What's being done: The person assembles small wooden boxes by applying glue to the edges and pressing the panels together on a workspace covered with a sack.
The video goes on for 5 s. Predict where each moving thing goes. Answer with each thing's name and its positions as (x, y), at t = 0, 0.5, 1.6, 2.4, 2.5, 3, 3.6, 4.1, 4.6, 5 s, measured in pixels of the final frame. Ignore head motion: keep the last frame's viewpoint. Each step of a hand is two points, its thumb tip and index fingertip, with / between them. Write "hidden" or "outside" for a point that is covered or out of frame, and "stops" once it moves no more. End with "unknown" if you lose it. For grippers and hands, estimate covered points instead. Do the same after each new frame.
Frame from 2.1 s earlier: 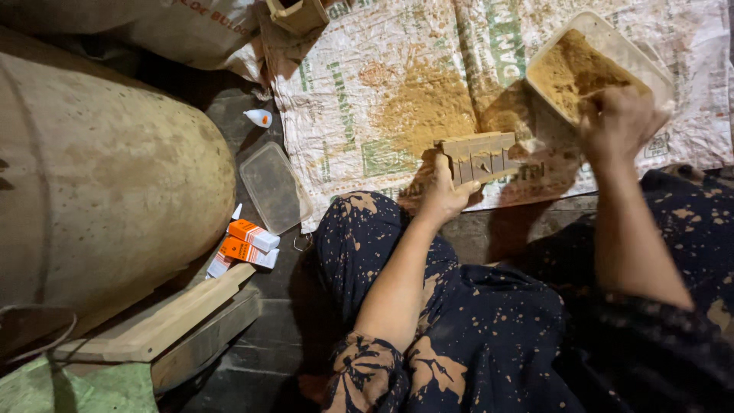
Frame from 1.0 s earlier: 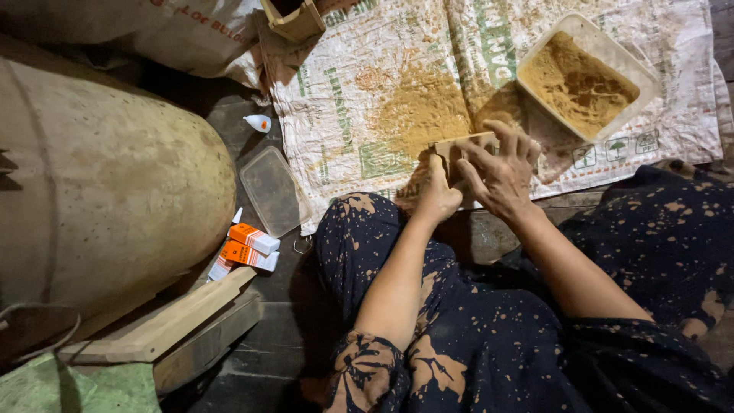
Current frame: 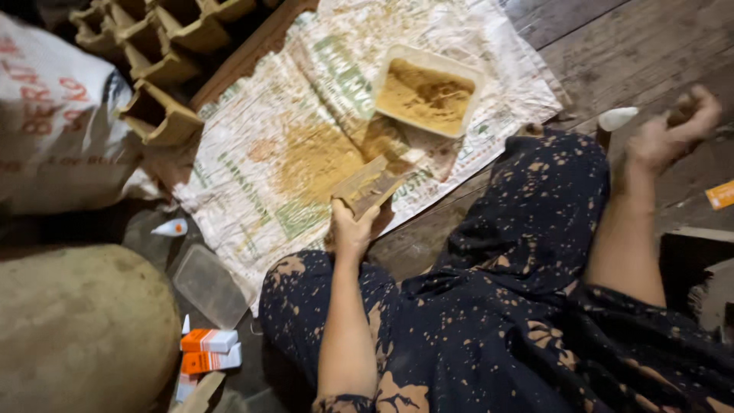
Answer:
small wooden box: (367, 189) (369, 188) (359, 193) (375, 183) (376, 182) (382, 180) (381, 180) (365, 188) (369, 190) (373, 190)
white glue bottle: (617, 118) (639, 96) (378, 199) (369, 204) (369, 204) (368, 206) (368, 206) (372, 201) (378, 190) (387, 182)
left hand: (377, 207)/(354, 195) (379, 205)/(356, 201) (308, 205)/(350, 221) (327, 196)/(357, 184) (330, 197)/(361, 184) (337, 198)/(368, 186) (337, 197)/(374, 190) (318, 199)/(365, 188) (324, 199)/(343, 193) (324, 199)/(352, 197)
right hand: (663, 118)/(686, 88) (628, 90)/(633, 92) (375, 206)/(370, 195) (369, 206)/(361, 201) (366, 206)/(360, 202) (362, 208)/(359, 204) (364, 208)/(358, 205) (370, 201)/(366, 200) (371, 195)/(376, 190) (389, 184)/(383, 182)

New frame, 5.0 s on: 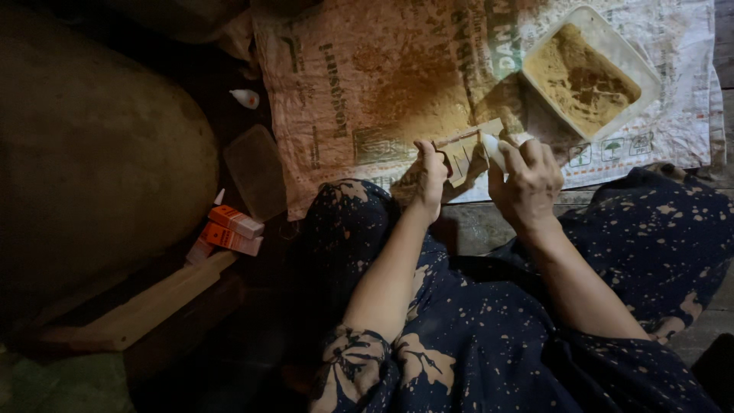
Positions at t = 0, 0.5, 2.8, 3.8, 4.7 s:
small wooden box: (469, 153) (469, 153) (410, 122) (450, 133) (453, 130)
white glue bottle: (495, 151) (511, 147) hidden hidden hidden
left hand: (419, 139)/(439, 151) (421, 141)/(442, 168) (426, 152)/(381, 124) (448, 165)/(421, 120) (448, 164)/(417, 123)
right hand: (501, 154)/(499, 149) (518, 151)/(515, 145) (668, 118)/(673, 107) (485, 150)/(489, 141) (477, 145)/(488, 124)

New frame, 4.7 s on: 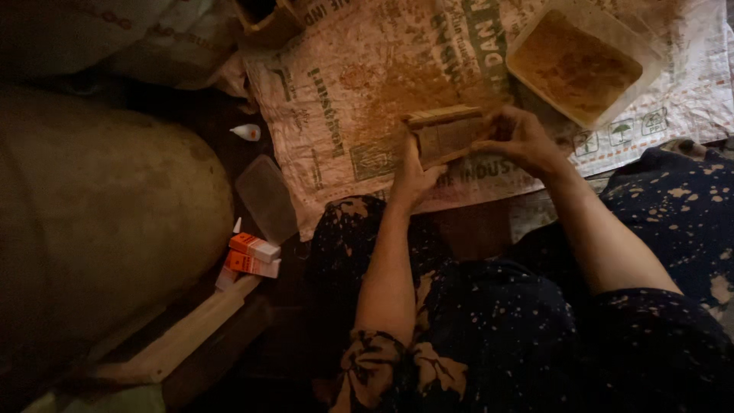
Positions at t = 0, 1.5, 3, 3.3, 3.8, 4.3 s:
left hand: (446, 169)/(412, 132) (449, 165)/(417, 133) (447, 162)/(429, 150) (446, 162)/(427, 145) (447, 161)/(428, 149) (432, 163)/(428, 143)
right hand: (470, 149)/(479, 126) (482, 153)/(468, 149) (466, 164)/(449, 153) (478, 146)/(468, 139) (593, 82)/(599, 91) (453, 153)/(438, 152)

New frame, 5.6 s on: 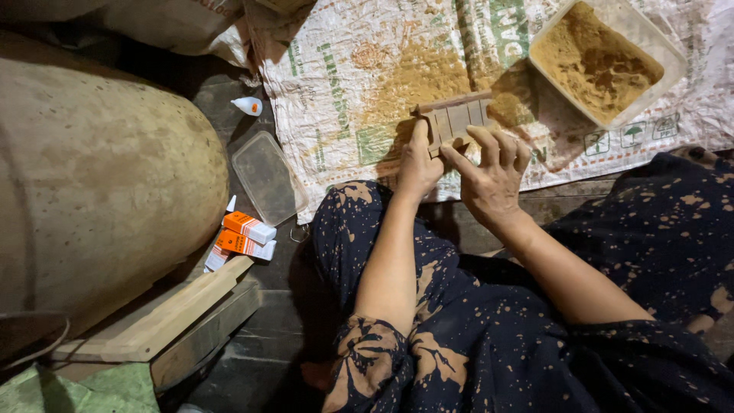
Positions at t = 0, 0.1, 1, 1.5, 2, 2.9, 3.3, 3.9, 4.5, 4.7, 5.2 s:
left hand: (452, 149)/(443, 131) (451, 151)/(440, 132) (459, 152)/(440, 141) (451, 151)/(437, 126) (446, 150)/(438, 123) (460, 152)/(441, 129) (448, 151)/(434, 115) (444, 151)/(438, 121) (457, 156)/(440, 127) (452, 156)/(438, 128) (454, 156)/(440, 121)
right hand: (459, 154)/(447, 154) (461, 153)/(448, 155) (609, 79)/(635, 60) (484, 138)/(483, 138) (451, 150)/(448, 148) (571, 92)/(575, 86) (450, 141)/(448, 147) (454, 163)/(433, 162) (468, 151)/(446, 148) (461, 153)/(439, 156) (467, 151)/(445, 156)

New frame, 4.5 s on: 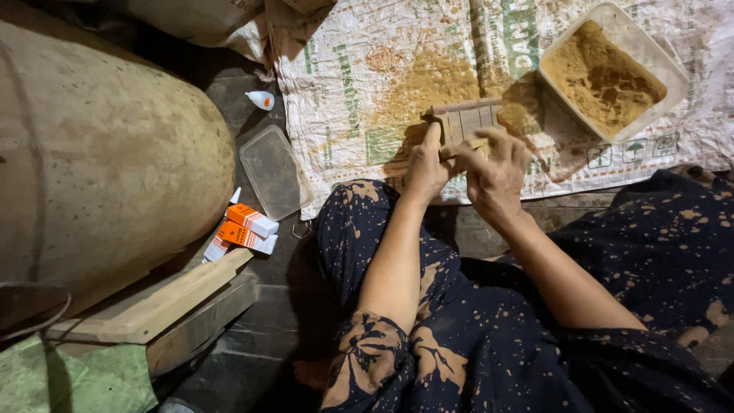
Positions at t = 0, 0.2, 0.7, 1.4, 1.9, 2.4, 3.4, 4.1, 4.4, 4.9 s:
white glue bottle: hidden hidden hidden hidden hidden hidden hidden outside outside (729, 155)
left hand: (463, 160)/(448, 131) (458, 160)/(446, 132) (460, 160)/(449, 126) (465, 158)/(448, 124) (463, 159)/(445, 125) (458, 158)/(445, 124) (444, 159)/(442, 122) (457, 147)/(435, 116) (456, 159)/(442, 137) (458, 157)/(440, 136)
right hand: (475, 156)/(453, 152) (467, 158)/(446, 159) (473, 156)/(451, 159) (518, 156)/(497, 140) (524, 150)/(509, 141) (494, 157)/(471, 145) (467, 164)/(443, 158) outside outside (706, 145)/(729, 135)

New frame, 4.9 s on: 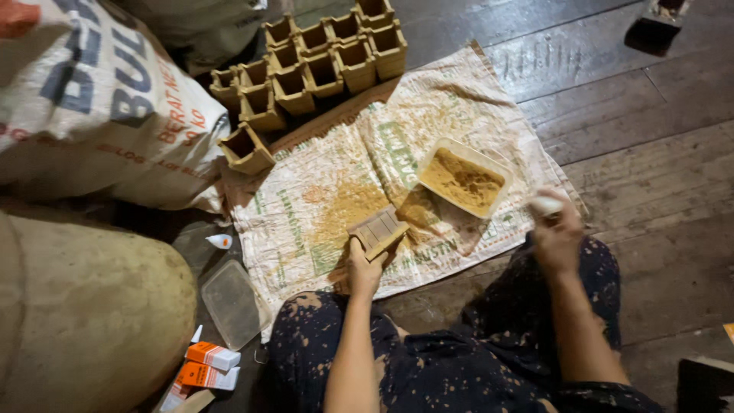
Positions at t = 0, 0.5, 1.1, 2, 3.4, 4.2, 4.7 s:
white glue bottle: (547, 206) (481, 225) (476, 226) (407, 252) (399, 256) (408, 243) (394, 254)
left hand: (386, 250)/(368, 238) (386, 248)/(369, 239) (385, 251)/(369, 241) (386, 249)/(371, 234) (369, 231)/(375, 235) (388, 243)/(370, 234) (389, 251)/(372, 236)
right hand: (532, 204)/(541, 195) (470, 225)/(475, 214) (466, 228)/(469, 215) (407, 257)/(405, 246) (402, 262)/(398, 243) (405, 251)/(405, 233) (394, 255)/(391, 247)

